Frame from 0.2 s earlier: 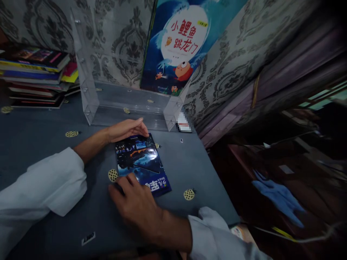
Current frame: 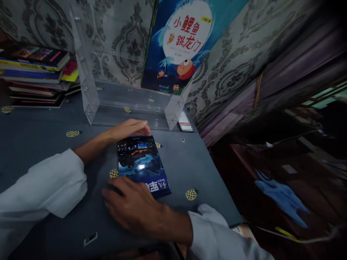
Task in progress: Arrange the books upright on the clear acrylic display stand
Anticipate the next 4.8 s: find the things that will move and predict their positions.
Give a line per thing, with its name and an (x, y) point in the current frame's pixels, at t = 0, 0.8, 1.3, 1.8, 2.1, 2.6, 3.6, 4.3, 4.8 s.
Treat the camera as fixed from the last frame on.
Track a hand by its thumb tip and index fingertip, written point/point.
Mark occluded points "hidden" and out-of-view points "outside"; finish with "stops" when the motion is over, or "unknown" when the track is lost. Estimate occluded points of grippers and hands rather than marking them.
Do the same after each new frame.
dark blue military and sports book: (142, 166) (139, 169) (139, 167) (140, 168) (141, 168) (140, 165) (135, 171) (147, 140) (153, 143)
left hand: (149, 122)/(150, 135) (132, 150)/(137, 143) (115, 166)/(128, 155) (118, 208)/(136, 195) (125, 187)/(139, 176) (123, 184)/(139, 176) (160, 169)/(155, 154) (136, 100)/(124, 120) (142, 104)/(141, 123)
right hand: (109, 199)/(107, 194) (142, 178)/(135, 162) (142, 175)/(134, 162) (141, 171)/(135, 157) (143, 152)/(140, 137) outside/(121, 206) (145, 189)/(137, 180) (158, 159)/(151, 163) (154, 168)/(147, 160)

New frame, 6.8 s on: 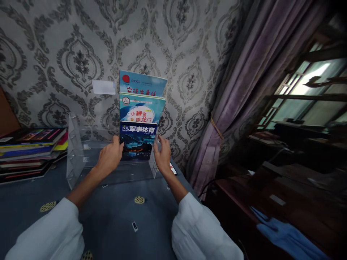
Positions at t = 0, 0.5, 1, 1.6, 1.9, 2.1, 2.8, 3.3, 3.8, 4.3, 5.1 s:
dark blue military and sports book: (138, 142) (141, 142) (141, 142) (141, 143) (142, 143) stops
pink and black book with purple burst cover: (35, 136) (35, 136) (35, 136) (35, 136) (35, 136) (35, 136) (35, 136) (35, 136) (35, 136) (27, 139) (11, 141)
left hand: (121, 143)/(118, 143) (126, 144)/(124, 146) (125, 145)/(121, 145) (124, 144)/(122, 145) (125, 145)/(123, 147) (125, 145)/(123, 147) (125, 147)/(123, 148) (115, 159)/(117, 154) (47, 146)/(41, 139) (53, 144)/(44, 139) (22, 153)/(24, 151)
right hand: (154, 143)/(156, 135) (155, 144)/(154, 134) (155, 143)/(156, 139) (156, 142)/(156, 142) (157, 141)/(156, 140) (157, 142)/(156, 143) (157, 144)/(156, 144) (154, 148)/(155, 147) (156, 169)/(156, 164) (151, 188)/(151, 183) (151, 190)/(149, 187)

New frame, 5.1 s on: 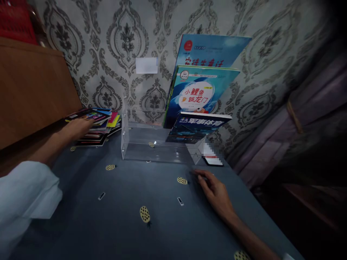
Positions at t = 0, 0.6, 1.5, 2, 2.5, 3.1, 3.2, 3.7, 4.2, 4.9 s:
pink and black book with purple burst cover: (84, 117) (82, 128) (87, 181) (117, 207) (164, 216) (165, 217) (166, 217) (165, 209) (165, 204) (166, 207)
left hand: (91, 127)/(91, 126) (84, 138)/(86, 128) (96, 165)/(97, 156) (122, 184)/(121, 170) (149, 180)/(154, 164) (150, 186)/(160, 171) (151, 186)/(160, 171) (151, 181)/(155, 169) (149, 181)/(157, 170) (185, 219)/(189, 201)
right hand: (198, 176)/(193, 173) (197, 177)/(191, 175) (196, 178)/(190, 175) (195, 181)/(187, 178) (189, 188)/(180, 185) (170, 197)/(168, 178) (177, 194)/(173, 178) (174, 183)/(166, 170) (181, 178)/(174, 168) (183, 178)/(174, 168)

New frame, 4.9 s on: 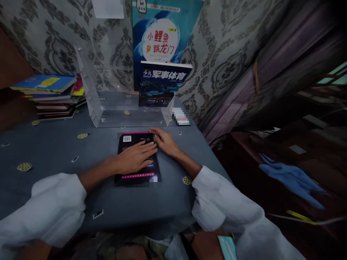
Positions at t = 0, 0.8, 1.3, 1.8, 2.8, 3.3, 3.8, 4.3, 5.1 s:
pink and black book with purple burst cover: (138, 157) (137, 156) (135, 154) (137, 156) (138, 177) (138, 170) (134, 152) (141, 130) (144, 149)
left hand: (152, 162)/(157, 151) (148, 185)/(166, 182) (148, 185)/(165, 182) (145, 170)/(151, 164) (121, 228)/(132, 186) (131, 207)/(140, 176) (128, 144)/(128, 139) (133, 124)/(132, 117) (125, 154)/(141, 147)
right hand: (155, 136)/(147, 128) (147, 141)/(142, 136) (124, 147)/(114, 141) (144, 154)/(136, 146) (155, 211)/(149, 172) (153, 209)/(147, 169) (147, 177)/(143, 153) (155, 136)/(153, 134) (144, 142)/(136, 139)

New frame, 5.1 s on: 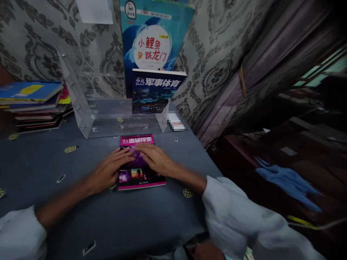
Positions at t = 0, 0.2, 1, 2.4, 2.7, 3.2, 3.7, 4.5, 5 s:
pink and black book with purple burst cover: (140, 162) (141, 164) (140, 163) (140, 162) (138, 162) (138, 162) (138, 165) (142, 161) (142, 146)
left hand: (119, 169)/(137, 159) (119, 171)/(138, 161) (120, 161)/(129, 147) (156, 193)/(169, 186) (154, 191)/(167, 187) (146, 173)/(149, 171) (133, 154)/(129, 139) unknown
right hand: (140, 154)/(131, 150) (121, 152)/(115, 146) (149, 148)/(141, 140) (149, 143)/(142, 137) (145, 153)/(142, 142) (148, 169)/(146, 155) (148, 170)/(145, 156) (151, 161)/(152, 144) (156, 147)/(166, 127)

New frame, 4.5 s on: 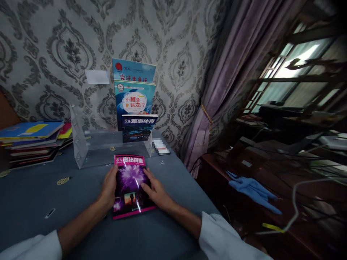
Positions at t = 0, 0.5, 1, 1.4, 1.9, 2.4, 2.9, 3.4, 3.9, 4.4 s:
pink and black book with purple burst cover: (132, 185) (131, 169) (132, 169) (133, 168) (139, 154) (139, 119) (138, 127) stops
right hand: (140, 183)/(141, 168) (142, 169)/(149, 152) (146, 174)/(148, 158) (147, 171)/(146, 160) (150, 159)/(149, 151) (151, 124)/(149, 120) (150, 128)/(149, 122) (153, 128)/(148, 124) stops

